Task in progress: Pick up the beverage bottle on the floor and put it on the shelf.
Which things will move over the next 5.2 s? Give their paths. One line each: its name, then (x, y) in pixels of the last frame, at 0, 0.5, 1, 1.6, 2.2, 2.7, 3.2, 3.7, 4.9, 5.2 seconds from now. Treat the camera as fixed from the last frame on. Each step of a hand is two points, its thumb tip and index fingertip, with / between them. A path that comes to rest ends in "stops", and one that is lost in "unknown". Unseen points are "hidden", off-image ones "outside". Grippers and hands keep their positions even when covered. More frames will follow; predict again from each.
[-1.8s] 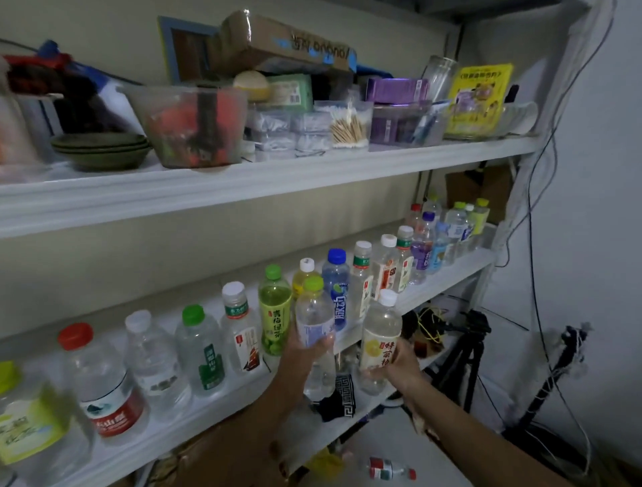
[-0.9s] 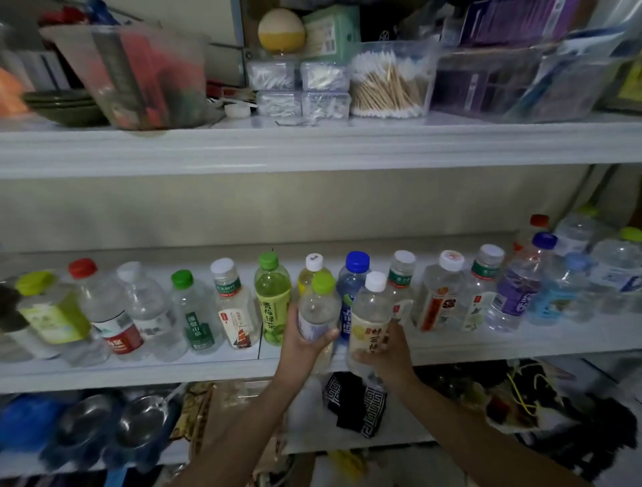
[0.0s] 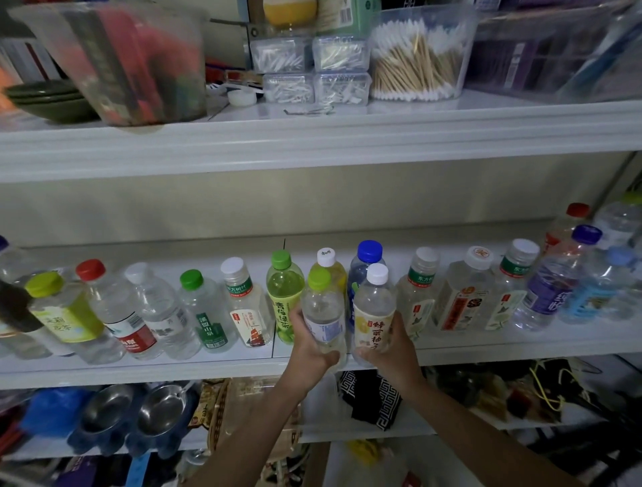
clear bottle with lime cap and pale blue label: (324, 313) (325, 306) (333, 291) (333, 291) stops
white-capped honey pomelo drink bottle: (373, 313) (370, 305) (372, 293) stops
red-capped water bottle: (411, 480) (411, 480) (411, 480) (411, 480) (411, 480) (411, 480) (411, 480) (411, 480) outside outside
blue Mizone bottle: (363, 279) (361, 271) (361, 260) (361, 259) (361, 253) stops
yellow drink bottle with white cap: (329, 276) (330, 271) (322, 263) stops
left hand: (341, 354)/(315, 304) (347, 348)/(318, 312) (353, 322)/(321, 305) (349, 335)/(324, 308) (349, 348)/(316, 316) (362, 444)/(349, 392) outside/(410, 457) outside/(424, 486) outside outside
right hand: (355, 351)/(374, 313) (355, 349)/(369, 321) (352, 333)/(366, 313) (352, 331)/(368, 309) (352, 329)/(370, 309) (457, 459)/(501, 458) outside outside outside outside

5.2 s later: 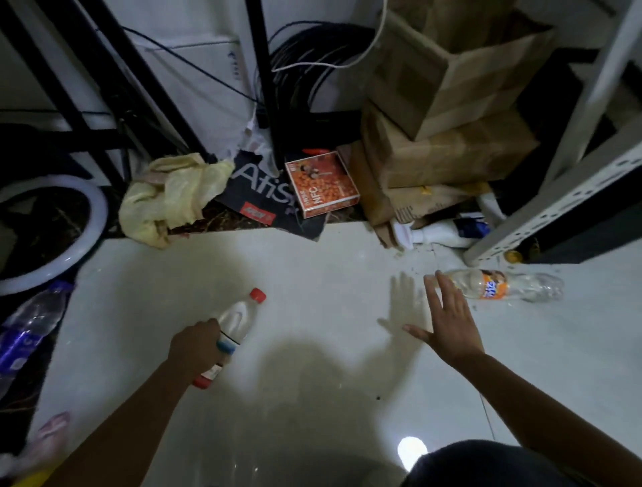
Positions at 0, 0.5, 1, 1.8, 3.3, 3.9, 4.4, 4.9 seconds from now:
red-capped water bottle: (227, 338) (279, 336) (279, 336) (285, 333) hidden hidden hidden hidden
Fanta bottle with orange label: (499, 286) (499, 286) (505, 282) (482, 324) hidden hidden hidden hidden
left hand: (232, 348)/(217, 333) (286, 354)/(271, 329) (288, 353)/(275, 332) (298, 340)/(283, 323) unknown
right hand: (406, 321)/(428, 277) (475, 316)/(480, 268) (507, 305)/(490, 267) (462, 366)/(483, 319) unknown

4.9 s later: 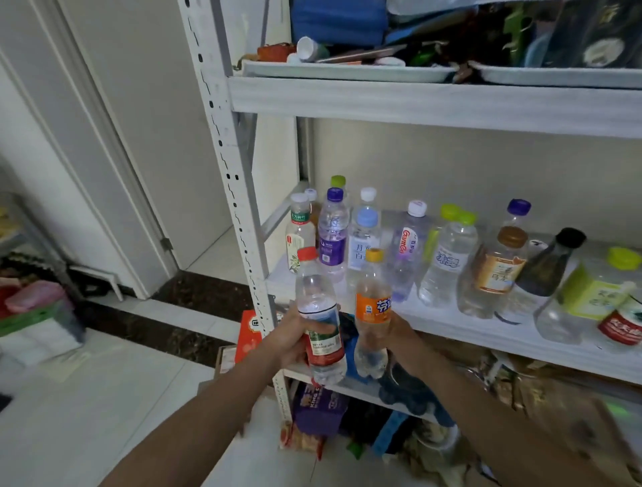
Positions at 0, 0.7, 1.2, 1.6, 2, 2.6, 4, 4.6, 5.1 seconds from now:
red-capped water bottle: (320, 317) (268, 265) (266, 246) (269, 236) (274, 234) (284, 239) (296, 235) stops
Fanta bottle with orange label: (372, 313) (310, 271) (315, 251) (322, 247) (315, 246) (318, 245) (319, 244) (359, 264) (384, 258)
left hand: (332, 335)/(334, 307) (284, 284)/(287, 261) (289, 271)/(283, 244) (297, 257)/(277, 234) (303, 250)/(280, 232) (299, 281)/(281, 256) (303, 278)/(292, 258) (319, 290)/(318, 272) (359, 282)/(349, 272)
right hand: (369, 337)/(366, 331) (308, 316)/(314, 291) (308, 293)/(334, 265) (316, 283)/(347, 257) (310, 277)/(342, 260) (314, 276)/(346, 262) (313, 276)/(345, 262) (355, 299)/(382, 282) (373, 291)/(401, 276)

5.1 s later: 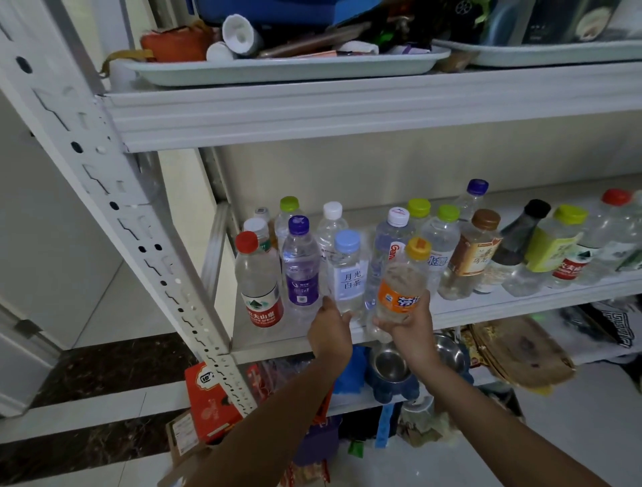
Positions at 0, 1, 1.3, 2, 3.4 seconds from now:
Fanta bottle with orange label: (399, 291) (424, 286) (424, 285) (403, 263) (408, 262)
Ganten water bottle with white cap: (388, 251) (394, 257) (387, 245) (383, 224) hidden
left hand: (348, 310)/(329, 302) (406, 234)/(411, 209) (389, 214)/(375, 204) (402, 177)/(404, 180) (409, 228)/(406, 186)
right hand: (374, 318)/(399, 293) (386, 315)/(415, 287) (387, 318)/(409, 289) (381, 304)/(392, 290) (451, 333)/(448, 323)

